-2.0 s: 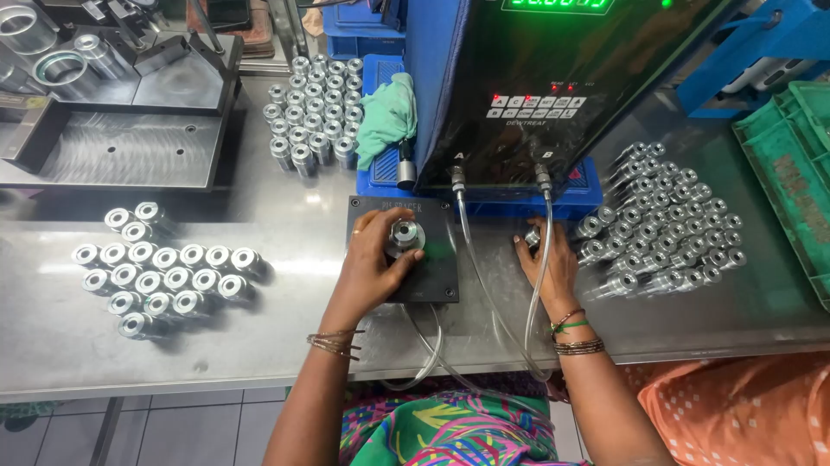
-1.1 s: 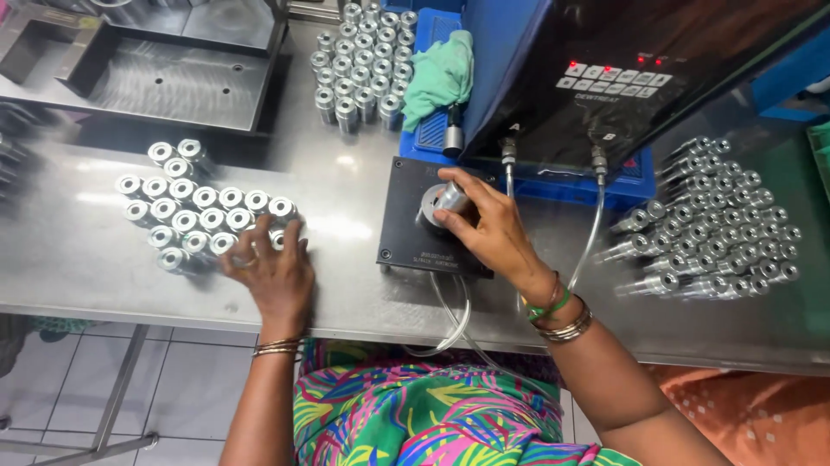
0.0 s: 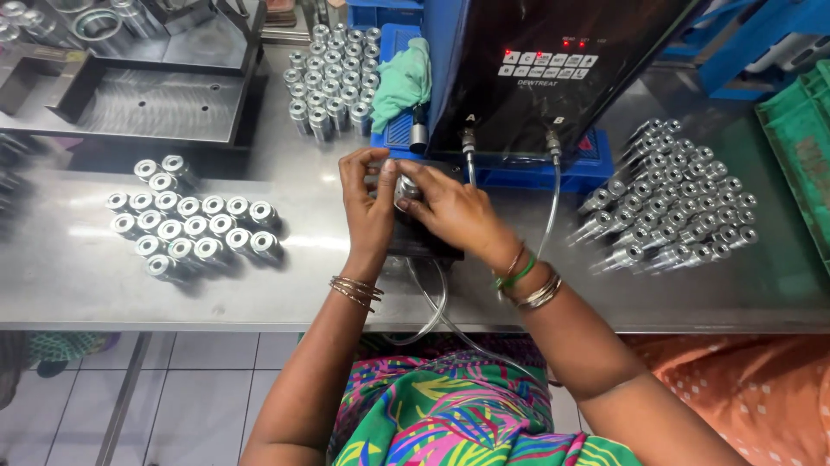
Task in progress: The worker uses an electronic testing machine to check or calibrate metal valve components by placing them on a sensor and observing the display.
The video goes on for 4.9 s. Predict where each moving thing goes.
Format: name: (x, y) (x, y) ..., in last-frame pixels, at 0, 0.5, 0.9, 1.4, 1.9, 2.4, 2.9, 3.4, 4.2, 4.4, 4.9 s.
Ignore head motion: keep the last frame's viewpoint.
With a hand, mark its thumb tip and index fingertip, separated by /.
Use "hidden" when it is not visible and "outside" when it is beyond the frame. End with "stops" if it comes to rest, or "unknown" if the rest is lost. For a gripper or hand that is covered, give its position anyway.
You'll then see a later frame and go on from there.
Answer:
cylindrical steel valve part: (407, 189) (404, 190) (421, 192) (430, 187) (432, 186) (430, 184) (408, 144) (349, 183) (255, 246) stops
cylindrical steel valve part: hidden hidden hidden (614, 222) (590, 237) (588, 238) (572, 184) (420, 182) (426, 191) stops
left hand: (392, 164)/(387, 153) (378, 164)/(379, 156) (440, 200)/(415, 176) (430, 210)/(435, 175) (424, 208)/(434, 174) (428, 206)/(427, 171) (429, 166)/(404, 120) (294, 240)/(277, 220) (414, 182)/(404, 166) (412, 172)/(409, 162) (457, 211)/(425, 177)
right hand: (402, 204)/(399, 158) (399, 217)/(398, 166) (602, 185)/(615, 179) (594, 222)/(619, 206) (574, 238)/(592, 223) (574, 239)/(594, 216) (557, 188)/(573, 154) (406, 195)/(412, 154) (577, 162)/(577, 154) (609, 208)/(625, 191) (591, 219)/(619, 188)

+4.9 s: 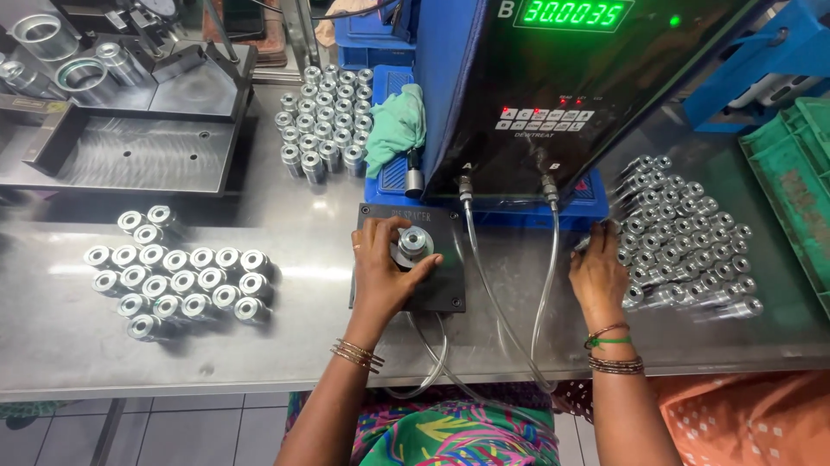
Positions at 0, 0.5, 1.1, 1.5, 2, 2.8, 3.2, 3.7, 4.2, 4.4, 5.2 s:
cylindrical steel valve part: (412, 242) (417, 237) (414, 242) (315, 228) (233, 278) stops
cylindrical steel valve part: (582, 245) (578, 248) (584, 272) (587, 256) (405, 246) (395, 242) (409, 237) stops
cylindrical steel valve part: hidden hidden hidden hidden hidden hidden hidden hidden (565, 254) (534, 277) (534, 274)
left hand: (440, 259)/(408, 228) (412, 254)/(417, 221) (423, 262)/(415, 225) (343, 237)/(312, 207) (276, 296)/(258, 279) (371, 248)/(354, 231) (416, 233)/(396, 215) (407, 229)/(394, 217) (425, 249)/(405, 218) (414, 257)/(415, 227) (418, 258)/(412, 220)
right hand: (573, 254)/(597, 223) (578, 258)/(587, 228) (572, 274)/(583, 260) (562, 255)/(577, 239) (386, 264)/(384, 226) (385, 269)/(380, 216) (581, 212)/(588, 209) (607, 236)/(619, 219) (555, 258)/(576, 238) (521, 279)/(532, 258) (522, 282)/(533, 253)

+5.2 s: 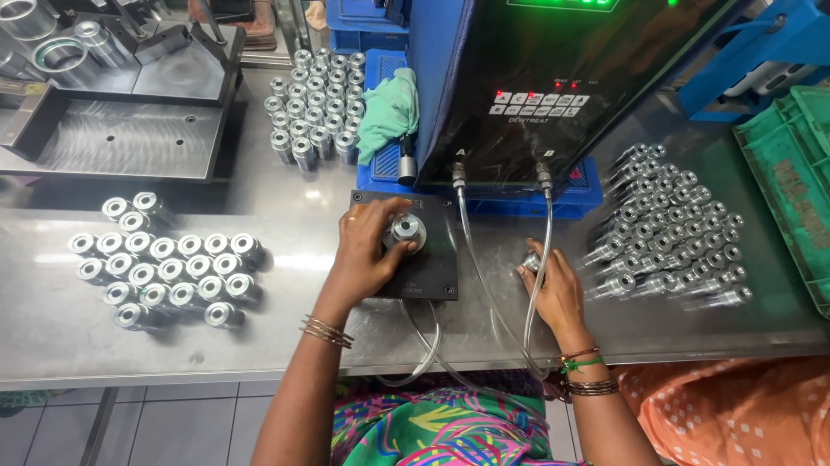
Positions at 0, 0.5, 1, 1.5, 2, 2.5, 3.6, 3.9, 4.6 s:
cylindrical steel valve part: (405, 228) (405, 231) (313, 180) (333, 195) (317, 155) stops
cylindrical steel valve part: (532, 263) (532, 264) (527, 257) (574, 232) (390, 227) (385, 232) (403, 234) stops
left hand: (414, 246)/(407, 207) (416, 249)/(402, 214) (330, 184)/(309, 166) (337, 194)/(330, 173) (345, 202)/(347, 189) (349, 203)/(353, 191) (404, 248)/(411, 225) (416, 239)/(400, 209) (407, 247)/(411, 217)
right hand: (519, 270)/(530, 241) (518, 268)/(529, 243) (514, 264)/(525, 240) (555, 231)/(580, 200) (377, 241)/(376, 200) (380, 249)/(370, 205) (591, 286)/(604, 273) (586, 287)/(598, 270) (575, 284)/(594, 263)

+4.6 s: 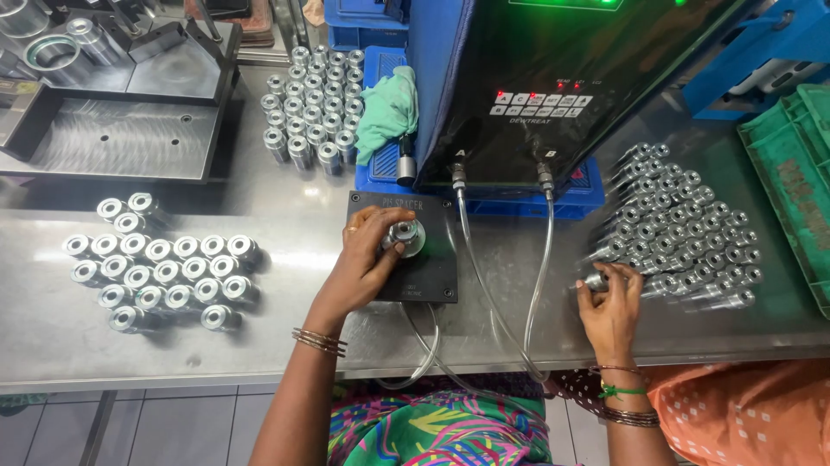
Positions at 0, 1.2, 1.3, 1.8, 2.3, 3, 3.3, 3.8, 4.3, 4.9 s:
cylindrical steel valve part: (403, 233) (256, 274) (252, 272) (232, 261) stops
cylindrical steel valve part: (597, 280) (559, 243) (478, 242) (357, 249) (365, 233) (391, 228) (386, 230) (395, 220) stops
left hand: (409, 249)/(412, 218) (277, 278)/(258, 258) (251, 288)/(238, 267) (254, 270)/(238, 258) (351, 216)/(336, 202) (394, 243)/(396, 210) (412, 238)/(395, 216) (420, 231)/(407, 203) stops
right hand: (578, 284)/(597, 263) (546, 241)/(566, 214) (465, 251)/(474, 211) (353, 260)/(343, 221) (367, 255)/(362, 208) (581, 303)/(599, 288) (578, 300)/(587, 293) (585, 297)/(589, 295) stops

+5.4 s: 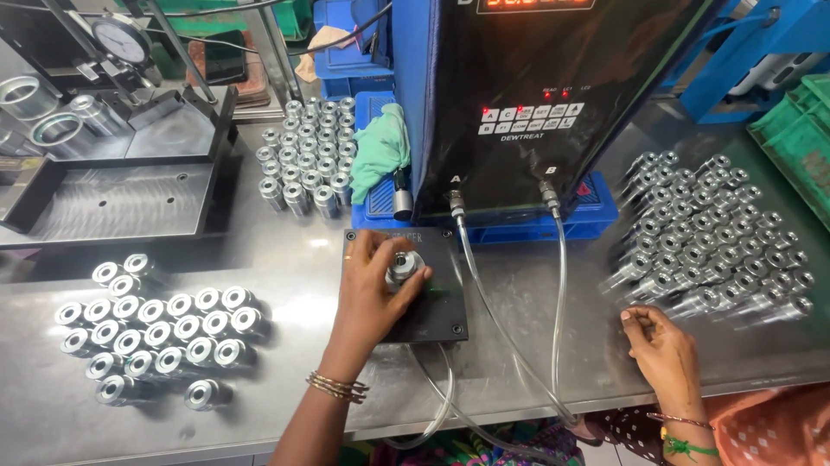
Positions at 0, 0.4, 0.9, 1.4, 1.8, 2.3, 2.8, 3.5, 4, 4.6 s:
cylindrical steel valve part: (403, 265) (403, 270) (334, 257) (243, 354) (256, 346) stops
left hand: (429, 277)/(414, 248) (408, 286)/(410, 250) (358, 269)/(331, 233) (257, 371)/(256, 340) outside outside (461, 441)/(468, 451) outside (485, 391)/(476, 359) (509, 440)/(508, 433)
right hand: (624, 317)/(626, 314) (624, 318)/(626, 318) (642, 310)/(645, 311) outside outside (415, 445)/(448, 440) (526, 317)/(553, 337) (586, 344)/(580, 336) (572, 418)/(556, 385) outside

